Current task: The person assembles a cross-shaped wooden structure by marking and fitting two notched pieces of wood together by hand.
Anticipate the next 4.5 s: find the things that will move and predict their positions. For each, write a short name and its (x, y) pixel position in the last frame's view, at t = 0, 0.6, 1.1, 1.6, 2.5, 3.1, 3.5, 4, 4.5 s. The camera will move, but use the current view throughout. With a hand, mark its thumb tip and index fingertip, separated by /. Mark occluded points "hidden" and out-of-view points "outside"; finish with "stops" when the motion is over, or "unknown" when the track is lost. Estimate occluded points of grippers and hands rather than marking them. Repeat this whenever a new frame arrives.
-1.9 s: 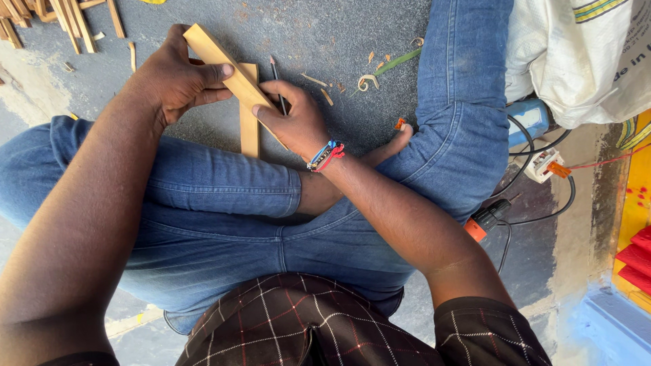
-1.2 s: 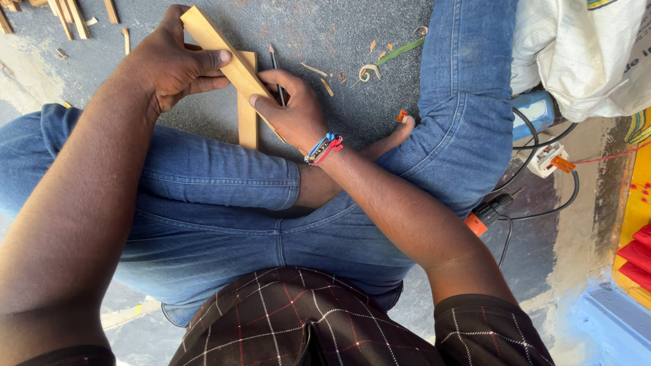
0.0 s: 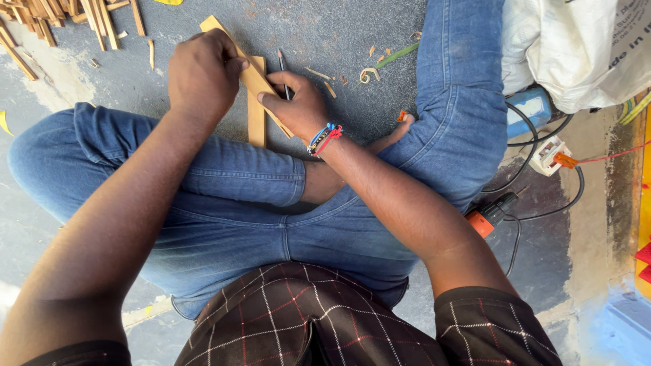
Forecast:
longer notched wooden strip: (250, 77) (246, 72) (233, 51) (236, 49) (236, 47) (235, 49) (234, 49) (239, 57) (240, 57)
dark striped pencil: (285, 76) (285, 76) (285, 76) (285, 76) (285, 76) (285, 76) (285, 76) (305, 40) (300, 39)
left hand: (245, 64)/(227, 59) (253, 82)/(221, 55) (246, 80)/(201, 36) (244, 80)/(194, 28) (240, 78)/(189, 28) (238, 82)/(188, 30) (237, 81)/(188, 29) (243, 78)/(191, 27) (240, 74)/(193, 21)
right hand: (260, 96)/(264, 82) (254, 96)/(259, 83) (258, 103)/(259, 88) (261, 100)/(263, 81) (257, 98)/(260, 79) (256, 99)/(258, 80) (256, 99)/(258, 80) (290, 43)/(284, 24) (288, 34)/(279, 27)

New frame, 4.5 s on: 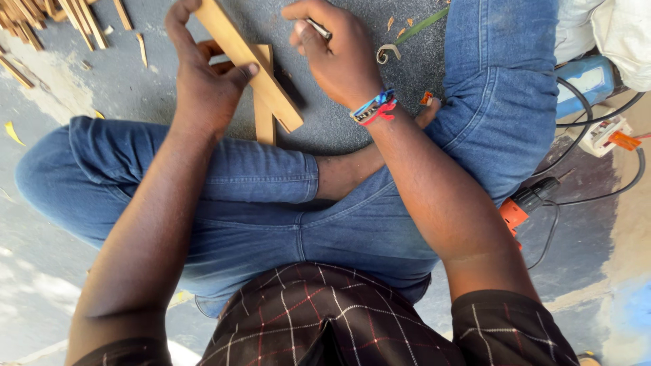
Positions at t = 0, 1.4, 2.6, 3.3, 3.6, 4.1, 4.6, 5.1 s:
longer notched wooden strip: (244, 59) (148, 51) stops
shorter wooden strip: (263, 97) (280, 77) (298, 80) (299, 80) (297, 80) (297, 78) (296, 74) (284, 81)
dark striped pencil: (313, 24) (355, 33) (354, 25) (353, 24) (351, 23) (349, 18) (344, 10) (336, 8)
left hand: (249, 68)/(190, 12) (282, 62)/(267, 44) (311, 65)/(289, 38) (313, 60)/(291, 36) (313, 60)/(290, 35) (313, 58)/(292, 34) (307, 55)/(293, 45) (251, 37)/(231, 10)
right hand: (298, 22)/(287, 14) (346, 23)/(326, 27) (315, 31)/(310, 28) (312, 26)/(307, 23) (310, 27)/(305, 24) (316, 21)/(309, 18) (311, 13)/(304, 16) (301, 9)/(297, 13)

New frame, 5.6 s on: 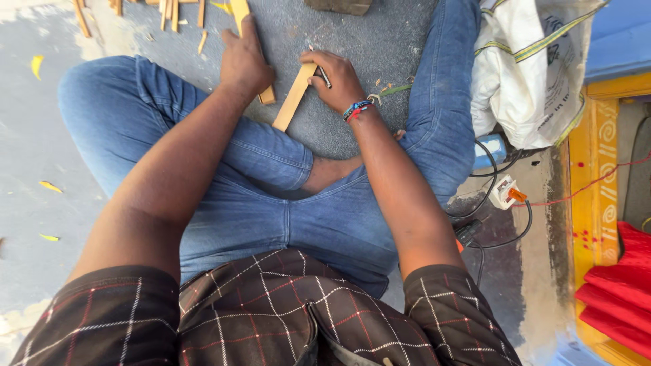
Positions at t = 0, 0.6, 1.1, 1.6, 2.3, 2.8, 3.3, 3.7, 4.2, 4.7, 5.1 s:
longer notched wooden strip: (251, 46) (279, 68) (278, 67) (277, 72) (268, 55) (280, 67) (284, 68) (284, 70) stops
shorter wooden strip: (295, 97) (286, 97) (254, 85) (278, 90) (276, 97) (267, 102) stops
dark striped pencil: (321, 71) (315, 71) (312, 67) (310, 67) (307, 98) (310, 101) stops
left hand: (270, 71)/(244, 16) (295, 85)/(265, 29) (287, 84)/(259, 32) (278, 92)/(263, 71) (273, 74)/(248, 55) (272, 69)/(270, 67) (271, 66)/(267, 63) (270, 68)/(266, 67) (270, 69)/(267, 64) (272, 69)/(272, 69) (274, 69)/(273, 69)
right hand: (314, 79)/(305, 60) (302, 76)/(298, 60) (298, 70)/(296, 59) (294, 69)/(294, 62) (285, 101)/(288, 88) (286, 104)/(296, 92) stops

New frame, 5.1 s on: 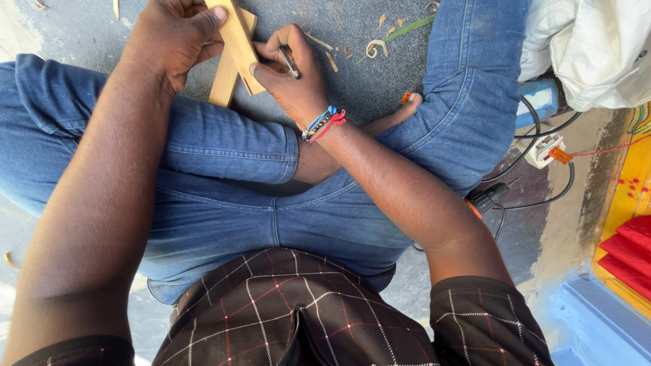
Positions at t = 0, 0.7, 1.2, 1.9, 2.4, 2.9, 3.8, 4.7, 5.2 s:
longer notched wooden strip: (234, 32) (234, 34) (235, 33) (235, 31) (235, 29) (230, 23) (226, 10) (225, 4) outside
dark striped pencil: (288, 60) (289, 62) (289, 63) (288, 61) (288, 59) (287, 57) (280, 30) (278, 30) (307, 6)
left hand: (222, 12)/(223, 9) (223, 12)/(222, 3) (224, 11)/(222, 2) (224, 9)/(222, 0) (224, 8)/outside (235, 24)/(228, 7) (234, 18)/outside (234, 14)/outside outside
right hand: (253, 67)/(270, 49) (252, 67)/(270, 51) (252, 67)/(270, 52) (252, 66)/(270, 50) (252, 64)/(269, 49) (252, 64)/(269, 47) (260, 22)/(266, 20) (262, 26)/(264, 23) outside

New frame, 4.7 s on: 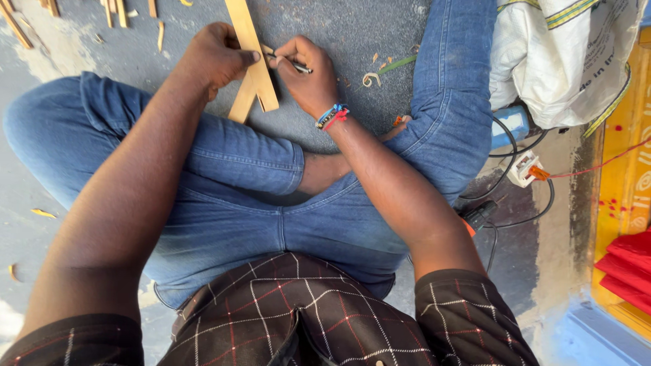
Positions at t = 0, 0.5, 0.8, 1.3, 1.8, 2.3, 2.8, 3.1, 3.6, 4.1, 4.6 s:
longer notched wooden strip: (250, 47) (242, 37) (252, 24) (256, 1) (246, 0) outside outside outside (314, 26) (288, 50) (275, 51)
shorter wooden strip: (249, 85) (249, 85) (249, 85) (249, 85) (249, 85) (249, 85) (249, 85) (248, 68) (227, 40) (228, 31) (238, 27)
dark striped pencil: (291, 63) (314, 45) (310, 48) (307, 45) (298, 37) (306, 23) (310, 21) hidden hidden hidden hidden
left hand: (257, 53)/(249, 42) (241, 42)/(227, 20) (242, 20)/(238, 12) (246, 10)/outside (238, 16)/outside (248, 6)/outside (266, 11)/outside (264, 62)/(234, 29) (238, 37)/(221, 3) (255, 6)/outside outside
right hand: (279, 60)/(281, 58) (303, 35)/(303, 35) (299, 40)/(299, 39) (295, 37)/(290, 35) (289, 31)/(284, 31) (300, 15)/(288, 12) (284, 27)/(290, 6) (328, 17)/outside (328, 53)/(336, 34) (310, 79)/(315, 60) (278, 76)/(275, 44)

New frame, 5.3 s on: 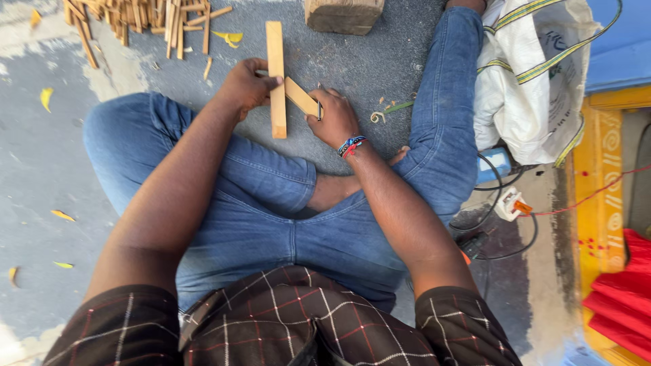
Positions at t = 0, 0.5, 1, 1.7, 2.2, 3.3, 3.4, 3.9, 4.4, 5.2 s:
dark striped pencil: (319, 108) (309, 83) (316, 89) (327, 115) (318, 110) (316, 112) (316, 112) (316, 113) (316, 114) (325, 84)
right hand: (307, 117)/(310, 96) (298, 77)/(298, 62) (300, 96)/(303, 73) (310, 125)/(319, 100) (309, 115)/(315, 100) (311, 115)/(318, 100) (311, 115)/(318, 100) (312, 116)/(318, 101) (311, 116)/(317, 102) (314, 71)/(304, 65)

